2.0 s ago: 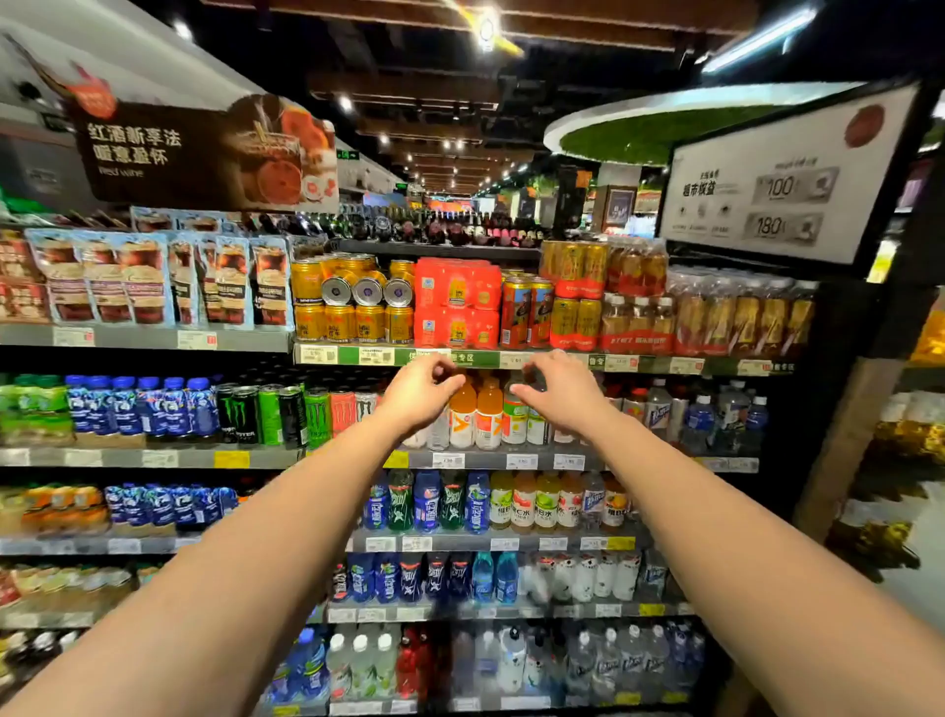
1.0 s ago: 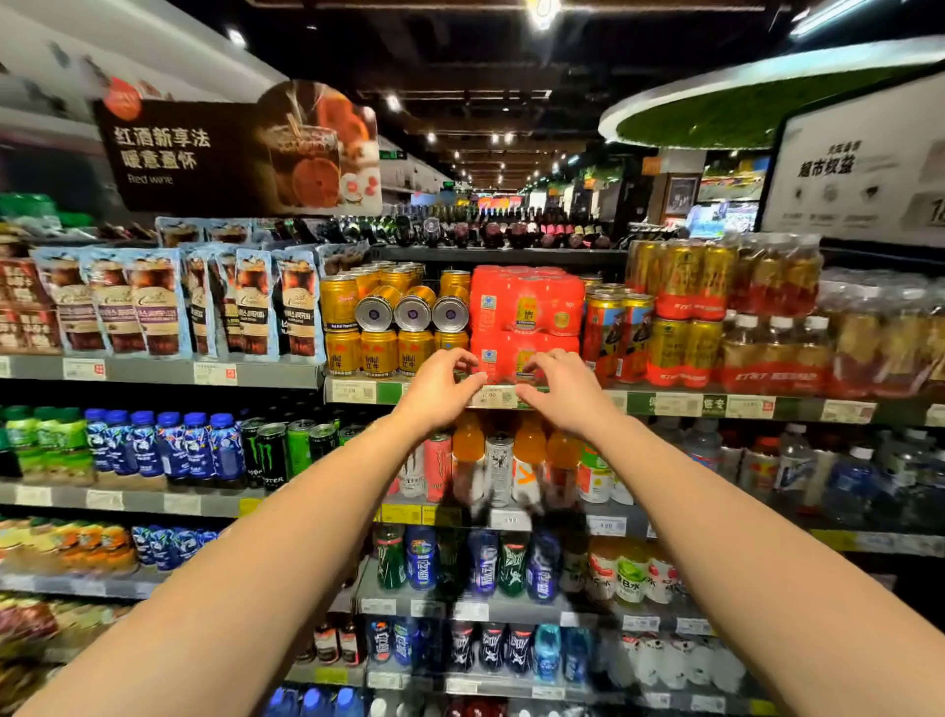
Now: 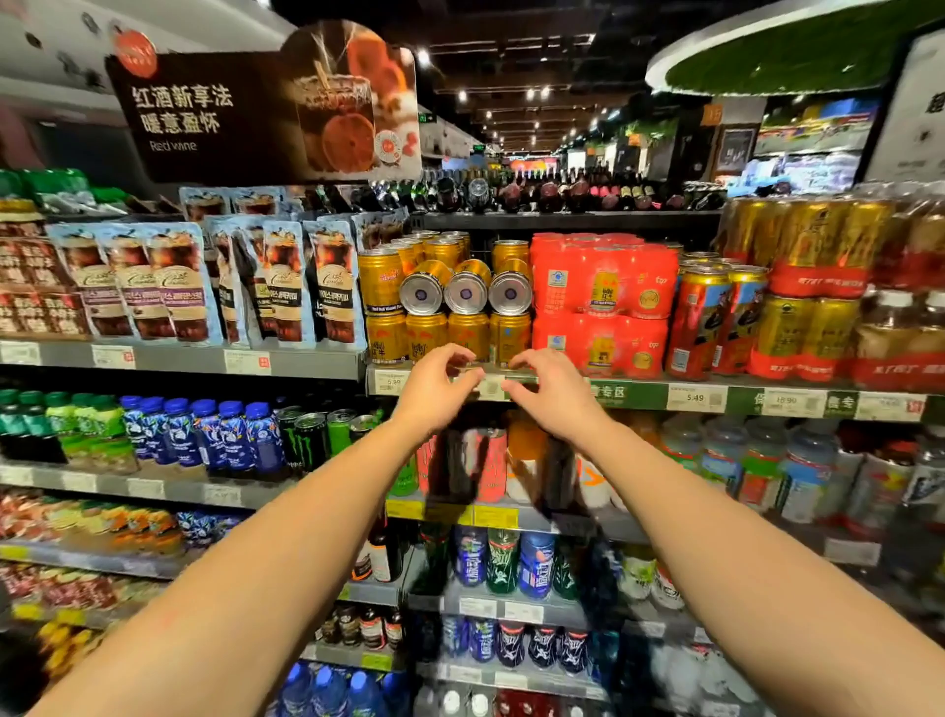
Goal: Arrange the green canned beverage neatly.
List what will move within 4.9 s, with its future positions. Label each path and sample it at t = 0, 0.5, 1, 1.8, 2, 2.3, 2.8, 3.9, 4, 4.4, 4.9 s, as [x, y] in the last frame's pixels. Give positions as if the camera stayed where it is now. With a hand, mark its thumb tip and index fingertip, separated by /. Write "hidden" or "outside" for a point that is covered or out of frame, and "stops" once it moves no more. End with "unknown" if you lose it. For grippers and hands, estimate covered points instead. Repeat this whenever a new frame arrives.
green Monster can: [341, 430] [341, 430] [341, 430] [343, 444] [348, 446] [351, 446] [345, 447] [289, 453] [291, 453] [323, 453] [354, 446]
black Monster can: [365, 429] [365, 429] [365, 429] [356, 446] [357, 445] [356, 446] [351, 448] [318, 439] [319, 435] [307, 420] [307, 420]
left hand: [481, 370]/[475, 361] [401, 453]/[389, 444] [328, 463]/[320, 451] [338, 439]/[335, 421] [341, 437]/[339, 411] [346, 441]/[340, 410] [340, 453]/[336, 418] [284, 450]/[276, 423] [286, 451]/[279, 422] [327, 454]/[318, 420] [362, 443]/[355, 413]
right hand: [505, 385]/[513, 369] [433, 471]/[441, 451] [343, 469]/[365, 450] [340, 445]/[372, 417] [341, 441]/[378, 410] [340, 446]/[376, 411] [344, 457]/[373, 422] [320, 443]/[350, 412] [320, 444]/[351, 411] [365, 434]/[364, 425] [397, 449]/[393, 443]

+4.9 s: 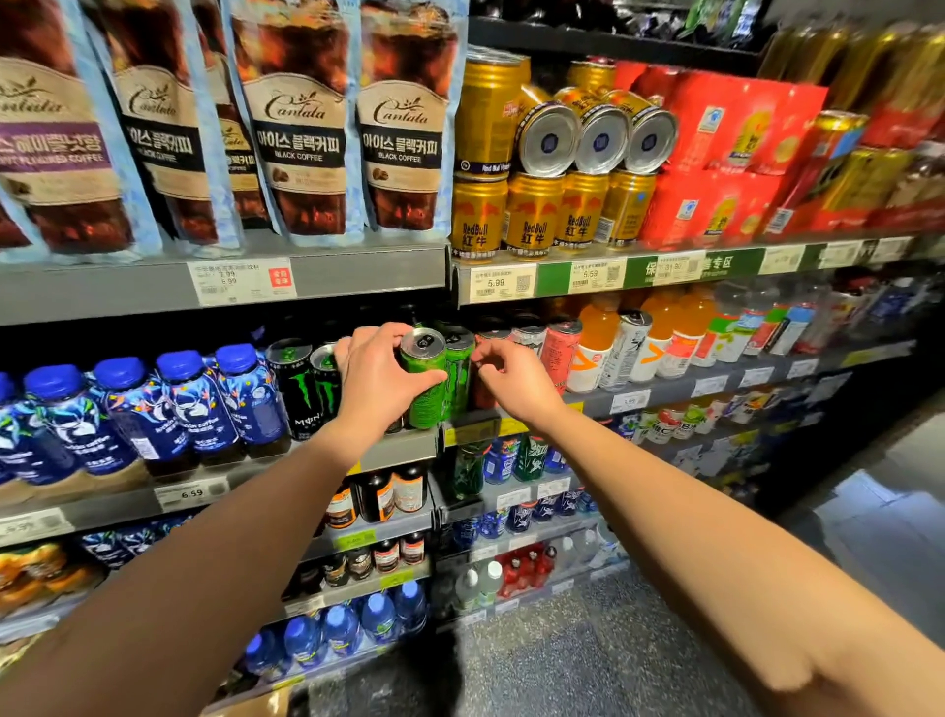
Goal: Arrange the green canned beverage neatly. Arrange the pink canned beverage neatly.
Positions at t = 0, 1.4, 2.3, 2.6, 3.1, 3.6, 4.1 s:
pink Monster can: [489, 362] [489, 362] [498, 361] [500, 364] [501, 364] [466, 373] [466, 377]
white Monster can: [529, 343] [529, 343] [532, 351] [538, 361] [547, 361] [509, 352] [493, 346]
left hand: [449, 372]/[414, 334] [493, 368]/[478, 324] [517, 365]/[487, 342] [516, 371]/[495, 332] [516, 373]/[499, 332] [472, 375]/[455, 337] [476, 383]/[461, 342]
right hand: [487, 369]/[474, 362] [506, 362]/[517, 334] [521, 357]/[541, 349] [522, 370]/[548, 350] [526, 366]/[555, 334] [496, 356]/[524, 330] [481, 353]/[505, 332]

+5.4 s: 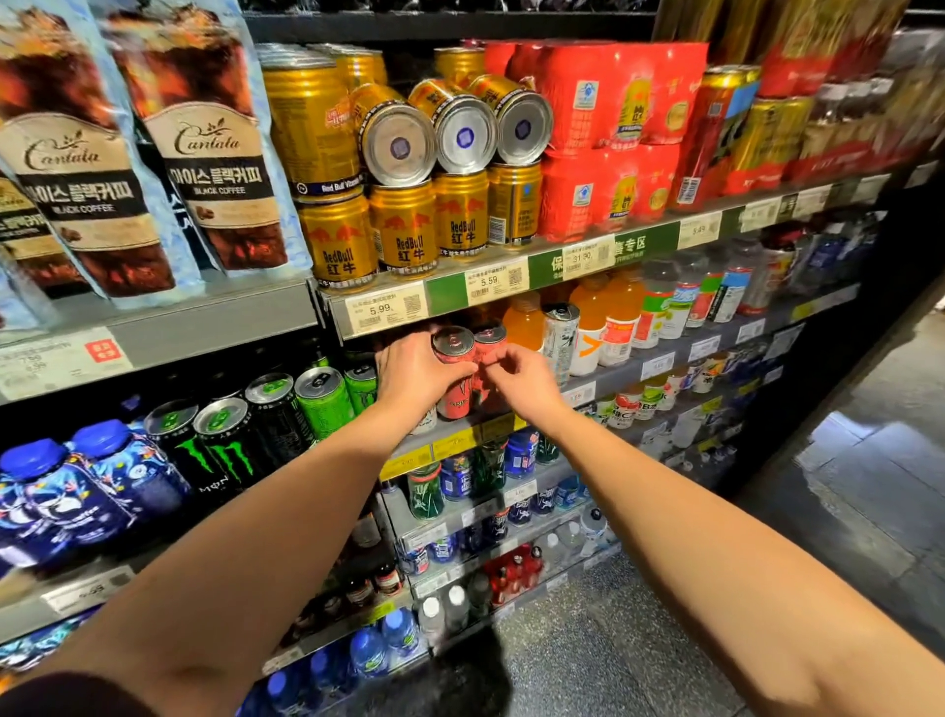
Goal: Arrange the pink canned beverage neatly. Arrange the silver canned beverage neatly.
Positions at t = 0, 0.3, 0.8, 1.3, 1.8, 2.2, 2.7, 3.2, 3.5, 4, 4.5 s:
silver Monster can: [560, 343] [560, 343] [560, 343] [560, 343] [560, 343] [554, 344] [570, 344] [598, 350] [622, 342] [631, 355] [569, 365]
orange drink bottle: [524, 325] [524, 325] [524, 325] [524, 325] [524, 325] [526, 335] [536, 340] [549, 341] [559, 332] stops
left hand: [481, 360]/[446, 352] [479, 361]/[439, 343] [479, 356]/[445, 342] [516, 390]/[498, 346] [545, 367]/[522, 333] [542, 345]/[514, 323] [557, 346]/[522, 320] [568, 354]/[538, 323] [588, 333]/[544, 310] [577, 330]/[541, 321] [513, 375]/[509, 367]
right hand: [491, 368]/[485, 364] [489, 370]/[482, 365] [491, 373]/[491, 379] [511, 390]/[524, 387] [547, 363]/[576, 342] [554, 341]/[570, 308] [559, 347]/[591, 320] [585, 345]/[619, 321] [620, 335]/[652, 316] [628, 345]/[657, 324] [562, 353]/[589, 332]

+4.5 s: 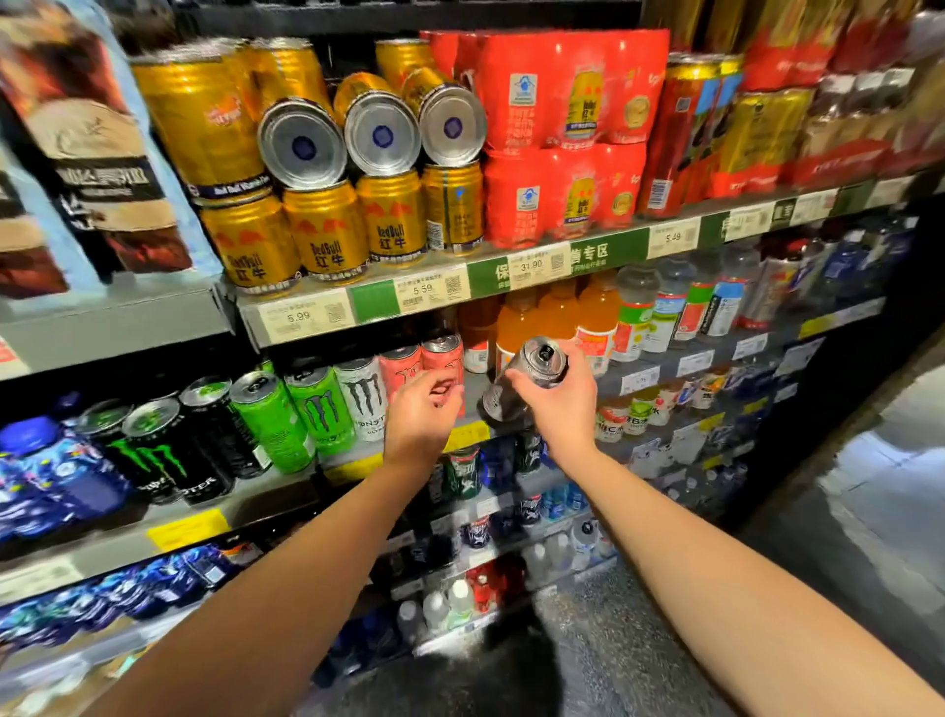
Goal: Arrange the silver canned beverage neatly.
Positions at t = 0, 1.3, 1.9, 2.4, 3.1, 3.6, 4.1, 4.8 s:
white Monster can: [365, 396] [374, 398] [317, 441] [288, 453] [311, 456] [393, 439] [414, 419] [413, 417]
silver Monster can: [524, 378] [479, 392] [388, 397] [348, 393] [372, 399] [468, 377] [472, 361] [447, 368]
left hand: [460, 387]/[458, 378] [397, 412]/[363, 373] [337, 430]/[283, 413] [298, 451]/[249, 427] [315, 460]/[279, 421] [404, 439]/[369, 403] [432, 413]/[399, 381] [431, 409]/[397, 382]
right hand: [508, 367]/[545, 345] [462, 380]/[500, 353] [369, 397]/[403, 351] [332, 390]/[375, 348] [362, 385]/[409, 353] [457, 371]/[498, 335] [460, 352]/[494, 315] [437, 362]/[457, 337]

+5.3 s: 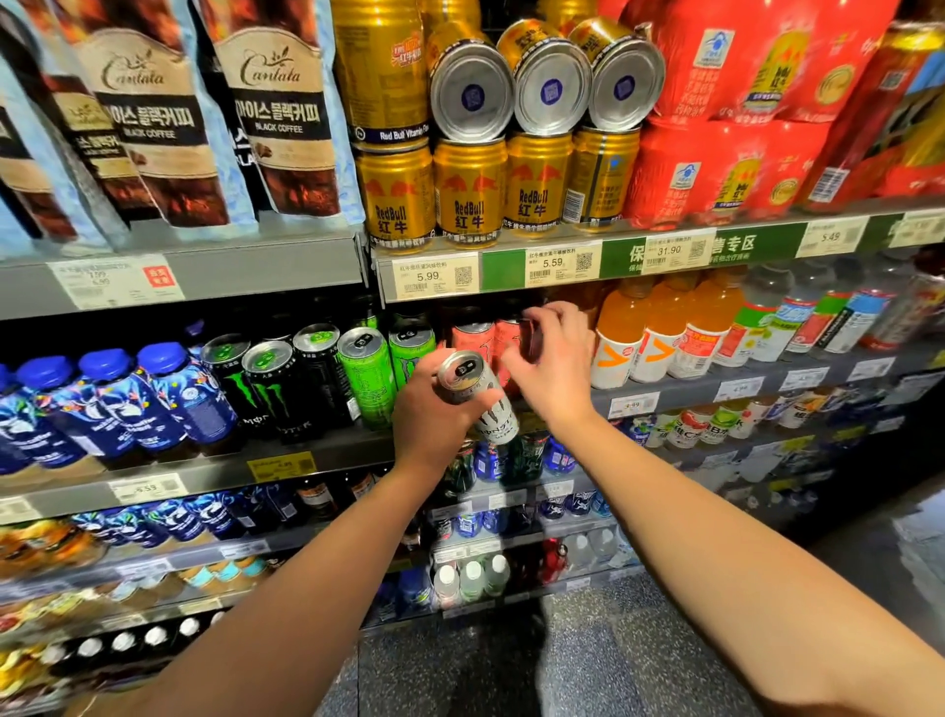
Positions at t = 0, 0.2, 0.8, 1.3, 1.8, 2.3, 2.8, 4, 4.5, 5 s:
pink Monster can: [474, 339] [474, 339] [456, 365] stops
white Monster can: [480, 396] [453, 409] [408, 424] [421, 419] [439, 420] [437, 414] [515, 409] [549, 341] [547, 345] [536, 345]
pink Monster can: [508, 346] [508, 346] [508, 346] [485, 345] [495, 354] [488, 361] hidden [494, 350] stops
silver Monster can: [549, 340] [550, 340] [550, 340] [550, 340] [550, 340] [550, 340] [550, 340] [621, 343] [604, 343] [586, 340]
left hand: [499, 392]/[460, 357] [471, 402]/[429, 369] [420, 419]/[388, 385] [434, 415]/[402, 381] [453, 419]/[420, 380] [449, 414]/[419, 371] [526, 399]/[501, 362] [579, 353]/[547, 339] [577, 361]/[556, 359] [572, 357]/[537, 352]
right hand: [511, 345]/[530, 316] [464, 346]/[480, 318] [443, 352]/[469, 337] [470, 340]/[502, 322] [490, 352]/[514, 340] [480, 341]/[512, 322] [555, 362]/[535, 355] [590, 366]/[617, 339] [578, 368]/[606, 332] [566, 367]/[594, 333]

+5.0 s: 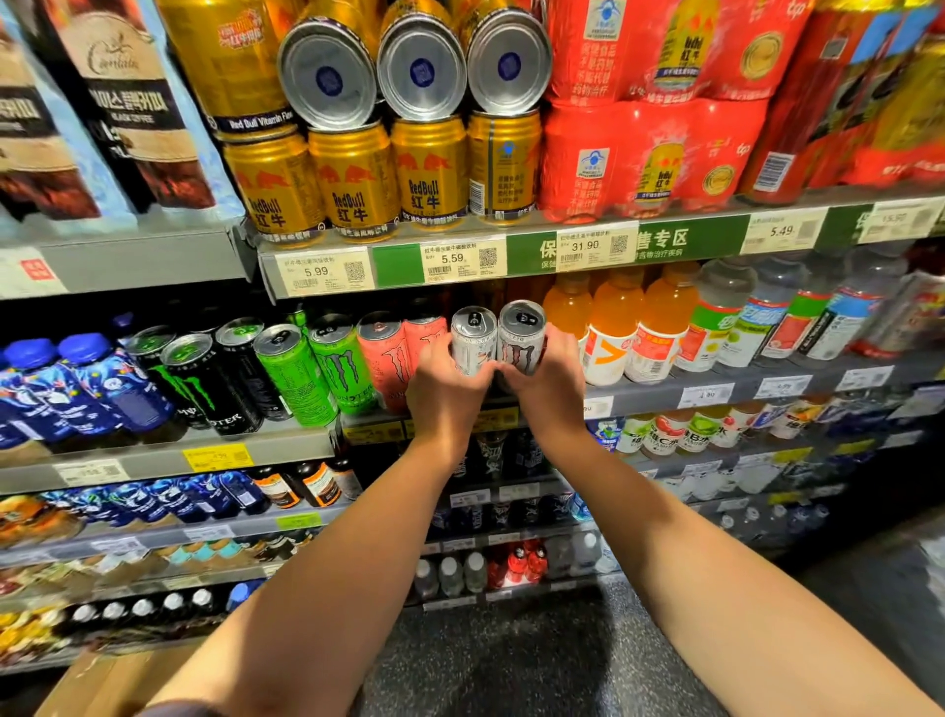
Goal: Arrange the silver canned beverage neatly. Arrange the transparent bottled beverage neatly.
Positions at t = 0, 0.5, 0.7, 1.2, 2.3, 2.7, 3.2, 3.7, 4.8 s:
left hand: [502, 357]/[468, 350] [492, 359]/[468, 346] [495, 357]/[461, 342] [492, 363]/[457, 361] [736, 410]/[698, 388] [769, 374]/[726, 350] [748, 346]/[702, 315] [748, 327]/[694, 296] [755, 314]/[692, 292]
right hand: [500, 367]/[532, 332] [499, 364]/[533, 327] [501, 365]/[537, 328] [512, 370]/[550, 343] [783, 405]/[821, 395] [791, 365]/[828, 352] [751, 335]/[791, 312] [749, 321]/[778, 301] [752, 316]/[775, 298]

